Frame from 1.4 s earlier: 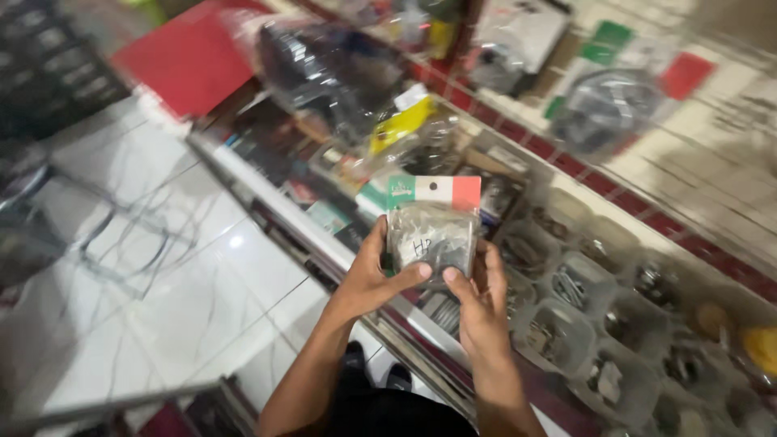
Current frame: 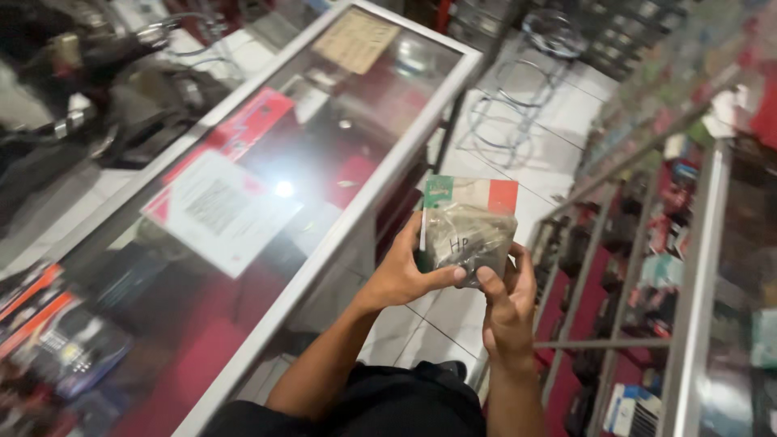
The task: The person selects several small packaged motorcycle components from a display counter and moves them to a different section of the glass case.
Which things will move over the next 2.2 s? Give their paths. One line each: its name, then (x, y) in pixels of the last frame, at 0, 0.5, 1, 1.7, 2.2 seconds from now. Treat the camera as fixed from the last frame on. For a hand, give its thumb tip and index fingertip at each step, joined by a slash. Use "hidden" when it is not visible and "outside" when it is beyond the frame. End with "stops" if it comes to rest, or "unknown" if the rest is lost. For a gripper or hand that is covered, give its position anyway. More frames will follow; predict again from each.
stack of clear part packets with green, white and red header: (467, 233) (319, 256) (194, 320) (196, 337) (173, 330)
left hand: (461, 274)/(447, 214) (333, 289)/(301, 251) (202, 336)/(135, 331) (241, 356)/(133, 367) (227, 364)/(161, 356)
right hand: (484, 271)/(497, 242) (348, 276)/(346, 246) (236, 336)/(212, 262) (242, 347)/(203, 288) (224, 323)/(187, 279)

